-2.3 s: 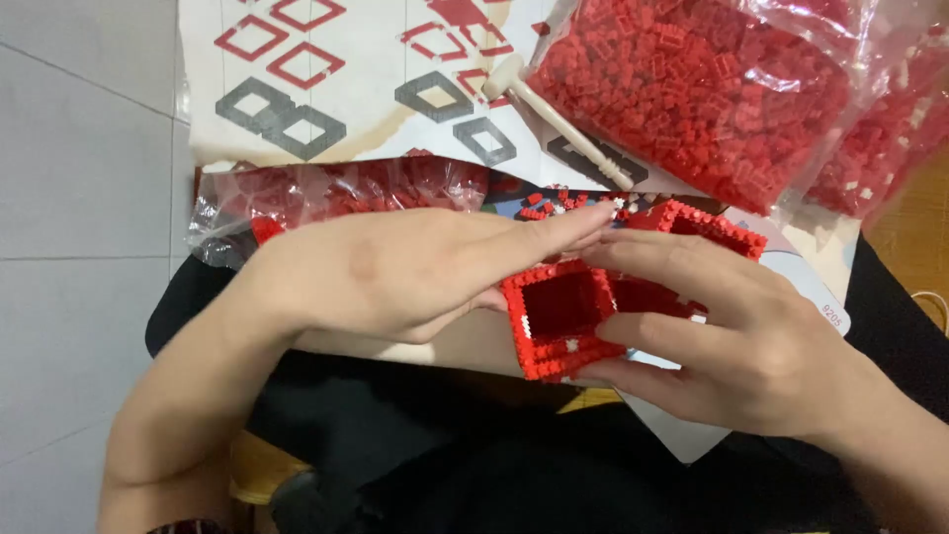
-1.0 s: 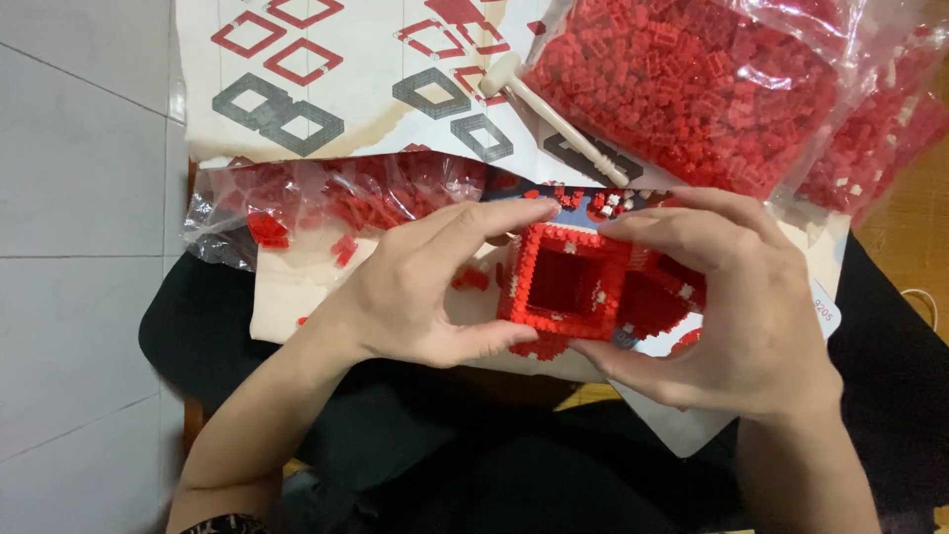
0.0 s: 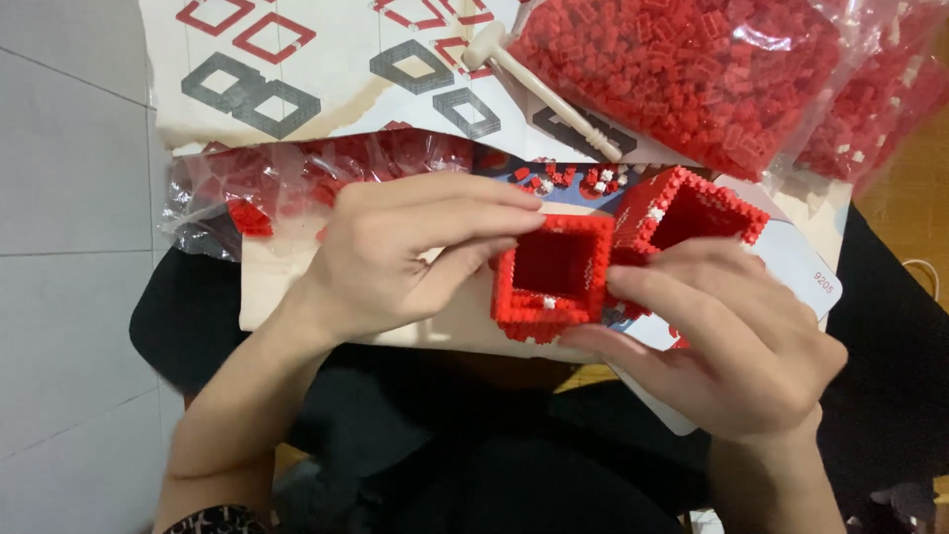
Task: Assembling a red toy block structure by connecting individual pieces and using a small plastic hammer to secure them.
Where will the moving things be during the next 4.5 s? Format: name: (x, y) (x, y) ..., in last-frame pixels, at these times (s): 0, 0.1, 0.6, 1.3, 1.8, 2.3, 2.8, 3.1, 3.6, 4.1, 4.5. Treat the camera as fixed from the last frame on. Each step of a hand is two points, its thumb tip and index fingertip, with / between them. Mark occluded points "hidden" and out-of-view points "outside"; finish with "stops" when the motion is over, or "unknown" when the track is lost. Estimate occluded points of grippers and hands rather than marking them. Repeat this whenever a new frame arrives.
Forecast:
red square block frame: (552, 270) (555, 271) (550, 267) (556, 281) (550, 270) (551, 269) (764, 202) (726, 190) (621, 108) (646, 107) (709, 220)
left hand: (499, 243)/(531, 221) (512, 236)/(546, 216) (524, 316)/(525, 190) (529, 348)/(508, 176) (525, 338)/(498, 150) (518, 346)/(492, 149) (611, 407)/outside unknown
right hand: (558, 324)/(614, 275) (560, 324)/(601, 261) (573, 332)/(597, 213) (575, 350)/(642, 218) (579, 337)/(668, 184) (564, 333)/(686, 174) (872, 231)/(823, 150) (839, 207)/(850, 130) (667, 144)/(687, 107) (682, 152)/(705, 108) (682, 241)/(741, 202)

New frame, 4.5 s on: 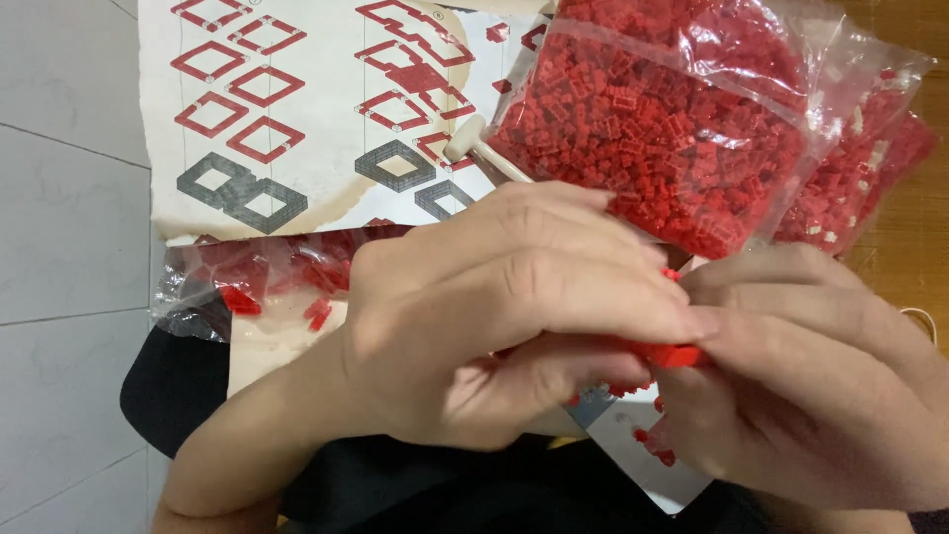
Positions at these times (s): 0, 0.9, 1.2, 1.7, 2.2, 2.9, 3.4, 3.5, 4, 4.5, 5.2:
red square block frame: (664, 350) (629, 278) (629, 259) (647, 290) (664, 270) (683, 319) (681, 299) (689, 304) (681, 299) (679, 297) (649, 221)
left hand: (658, 359)/(674, 313) (628, 303)/(643, 251) (606, 284)/(620, 225) (608, 298)/(585, 249) (590, 310)/(614, 242) (653, 329)/(632, 284) (649, 334)/(630, 271) (645, 336)/(626, 272) (592, 281)/(622, 234) (610, 302)/(636, 208) (577, 285)/(557, 215)
right hand: (649, 344)/(696, 318) (704, 295)/(717, 249) (683, 310)/(714, 215) (655, 308)/(804, 197) (704, 269)/(731, 234) (719, 344)/(707, 307) (715, 299)/(726, 256) (712, 313)/(727, 258) (727, 266)/(710, 228) (724, 239)/(695, 218) (696, 221)/(693, 176)

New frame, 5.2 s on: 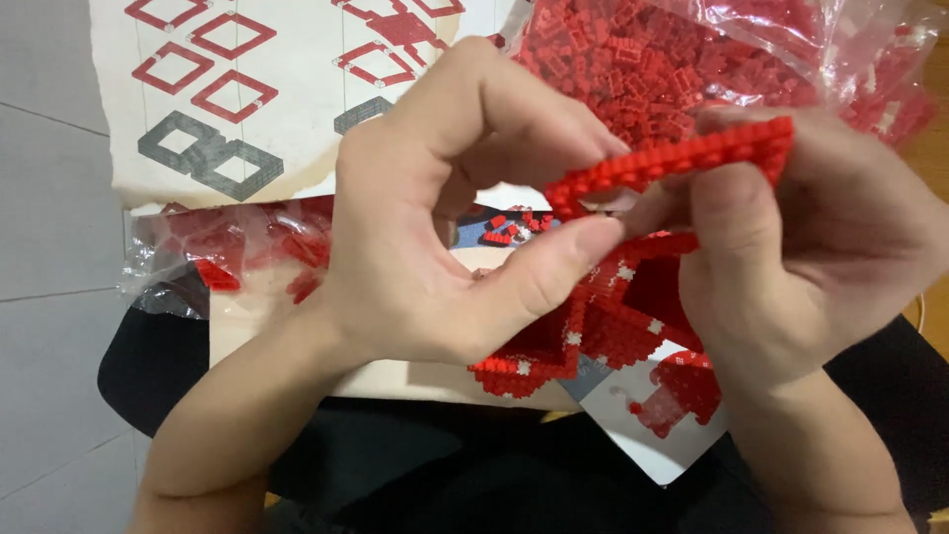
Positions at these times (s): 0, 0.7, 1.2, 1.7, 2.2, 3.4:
red square block frame: (675, 175) (636, 202) (643, 186) (717, 125) (745, 107) (731, 261)
small red block piece: hidden hidden hidden (583, 112) (567, 85) (584, 98)
left hand: (596, 243)/(582, 161) (628, 187)/(633, 161) (602, 180)/(592, 156) (587, 188)/(611, 89) (564, 163)/(584, 47) (571, 103)/(588, 79)
right hand: (721, 178)/(717, 131) (639, 211)/(688, 192) (611, 258)/(701, 143) (651, 193)/(704, 155) (649, 185)/(713, 135) (621, 246)/(671, 207)

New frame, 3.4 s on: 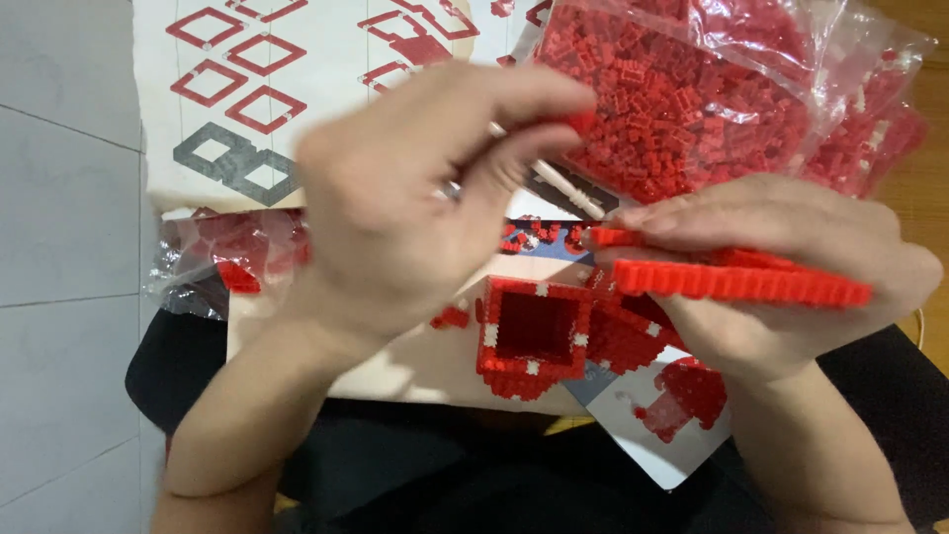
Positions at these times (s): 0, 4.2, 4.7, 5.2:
left hand: (570, 123)/(585, 102) outside (872, 49)/(805, 86) (748, 33)/(770, 35)

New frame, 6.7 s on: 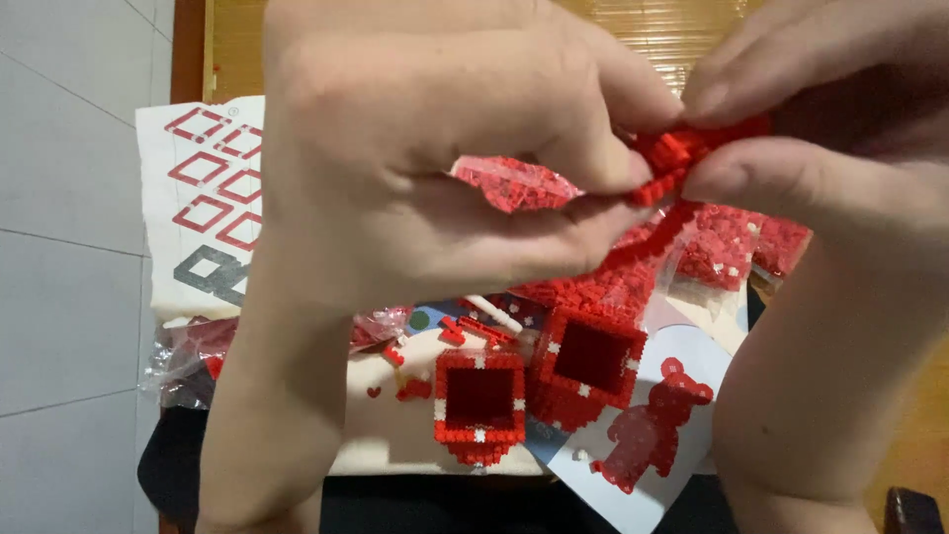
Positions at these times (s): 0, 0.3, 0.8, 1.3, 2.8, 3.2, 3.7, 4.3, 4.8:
red square block frame: (697, 171) (734, 196) (711, 277) (721, 256) (713, 114) (713, 123) (658, 117) (513, 377) (492, 370)
small red block piece: (657, 166) (705, 200) (659, 286) (670, 257) (541, 112) (583, 146) (525, 122) hidden hidden
left hand: (560, 226)/(551, 192) (563, 238)/(555, 202) (574, 255)/(574, 210) (576, 270)/(578, 218) (556, 196)/(569, 106) (586, 178)/(625, 115) (521, 161)/(566, 124) (362, 389)/(370, 395) (460, 421)/(459, 332)
right hand: (693, 183)/(722, 103) (710, 212)/(721, 152) (753, 275)/(721, 254) (722, 296)/(811, 288) (757, 37)/(754, 26) (721, 67)/(719, 32) (701, 101)/(694, 32) (582, 343)/(545, 306) (543, 377)/(527, 333)

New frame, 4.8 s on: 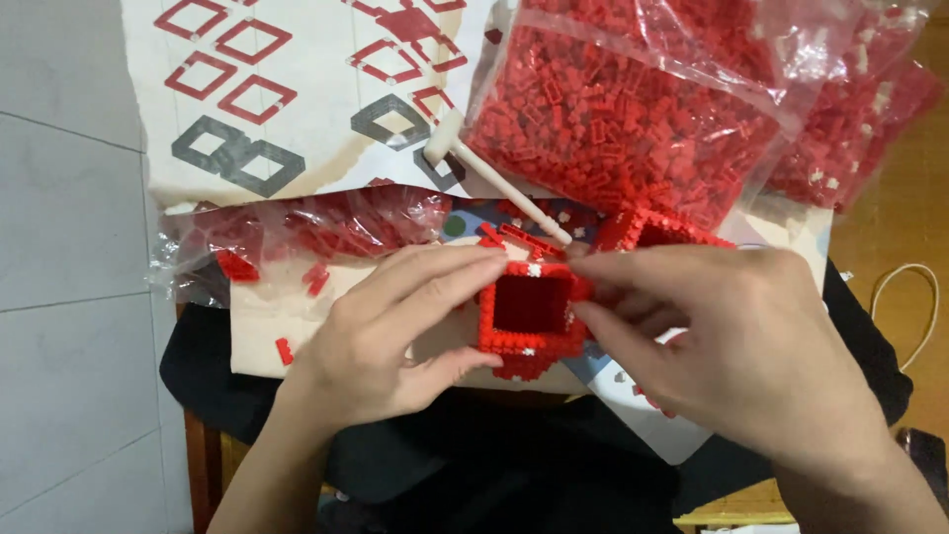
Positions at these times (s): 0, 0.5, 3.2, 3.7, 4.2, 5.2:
red square block frame: (534, 309) (521, 312) hidden hidden outside (829, 138)
left hand: (488, 363)/(498, 262) (484, 364)/(491, 274) (366, 368)/(397, 336) outside outside/(744, 18) (746, 35)/(752, 17)
right hand: (594, 321)/(580, 266) (592, 351)/(581, 267) unknown

